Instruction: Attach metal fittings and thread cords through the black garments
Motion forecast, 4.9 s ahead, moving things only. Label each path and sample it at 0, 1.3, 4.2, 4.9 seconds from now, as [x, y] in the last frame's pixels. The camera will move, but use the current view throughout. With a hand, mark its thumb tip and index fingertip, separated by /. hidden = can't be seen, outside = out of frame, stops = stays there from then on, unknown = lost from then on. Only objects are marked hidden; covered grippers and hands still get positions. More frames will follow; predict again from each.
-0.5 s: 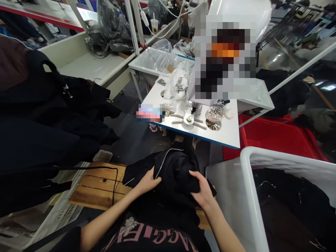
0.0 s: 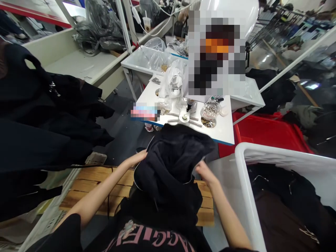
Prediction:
black zippered garment: [171, 165] [167, 174] [169, 173] [175, 169]
right hand: [191, 169]/[189, 156] [178, 168]/[176, 165] unknown

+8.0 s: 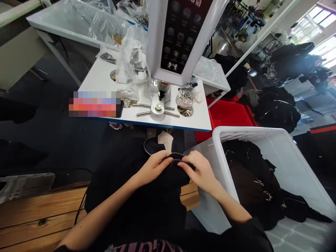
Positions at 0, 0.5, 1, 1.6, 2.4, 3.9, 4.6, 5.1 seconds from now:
small white marking chalk: hidden hidden hidden hidden hidden [199, 123] [198, 114] [203, 116]
left hand: [172, 158]/[174, 161] [176, 163]/[176, 161] [171, 169]/[176, 165] [164, 154]/[168, 151] [168, 156]/[169, 153] [158, 153]/[160, 154] [149, 148]/[153, 149] [147, 147]/[151, 148]
right hand: [180, 165]/[182, 166] [181, 159]/[182, 160] [187, 183]/[185, 177] [178, 164]/[178, 154] [182, 157]/[178, 155] [200, 121]/[202, 119] [200, 118]/[198, 113] [201, 118]/[202, 114]

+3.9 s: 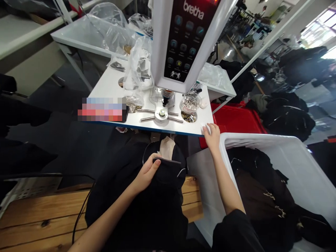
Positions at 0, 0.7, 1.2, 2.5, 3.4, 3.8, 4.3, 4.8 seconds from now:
black zippered garment: [142, 190] [133, 191] [132, 190] [136, 192] [135, 194] [136, 194] [138, 199] [146, 221]
small white marking chalk: [203, 130] [202, 120] [207, 122] [167, 155] [166, 157] [203, 127] hidden hidden
left hand: [159, 160]/[162, 160] [150, 154]/[155, 155] [149, 153]/[153, 154] [150, 155]/[154, 155] [150, 155]/[154, 156] [151, 155]/[155, 156] [157, 165]/[158, 161] [163, 181]/[160, 179]
right hand: [204, 127]/[206, 125] [203, 124]/[202, 119] [205, 124]/[205, 120] [172, 160]/[166, 156] [172, 165]/[163, 160] [203, 128]/[203, 125] [191, 142]/[186, 134] [186, 183]/[184, 181]

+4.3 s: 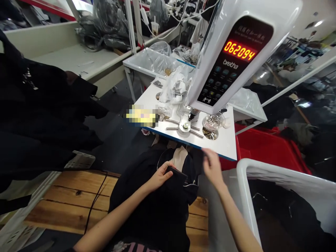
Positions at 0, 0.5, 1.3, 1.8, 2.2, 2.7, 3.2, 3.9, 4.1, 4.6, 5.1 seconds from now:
black zippered garment: [155, 196] [154, 205] [157, 190] [160, 179] [153, 178] stops
small silver metal fitting: hidden hidden hidden hidden hidden [194, 152] [193, 157] [190, 156] [189, 156] [192, 132] [186, 125]
left hand: [173, 172]/[174, 169] [176, 188]/[173, 186] [165, 175]/[161, 176] [169, 168]/[163, 172] [147, 162]/[143, 167] [185, 159]/[187, 145] [193, 160]/[198, 151] [191, 161]/[189, 153] [190, 160]/[190, 154] [184, 157]/[185, 158] [184, 182]/[184, 188]
right hand: [208, 159]/[205, 150] [198, 199]/[195, 196] [215, 144]/[211, 141] [214, 124]/[213, 121] unknown

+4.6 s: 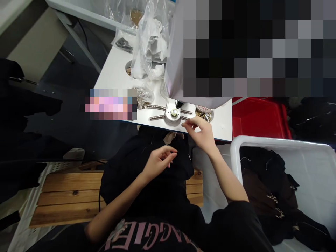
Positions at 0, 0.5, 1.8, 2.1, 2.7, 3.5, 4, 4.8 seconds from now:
black zippered garment: [147, 169] [147, 169] [147, 169] [147, 169] [147, 169] [147, 169] [150, 173] [158, 157]
small silver metal fitting: [183, 124] [174, 111] stops
left hand: [176, 155]/[176, 153] [179, 172]/[179, 177] [179, 173]/[179, 176] [179, 173]/[179, 176] [179, 173]/[179, 177] [170, 171]/[172, 174] [142, 158]/[141, 156] [165, 121]/[165, 120]
right hand: [184, 125]/[183, 126] [175, 110]/[180, 117] [175, 112]/[175, 112] [175, 112]/[175, 111] [176, 111]/[176, 112] [185, 126]/[180, 122] [154, 149]/[154, 147] [180, 124]/[180, 124]

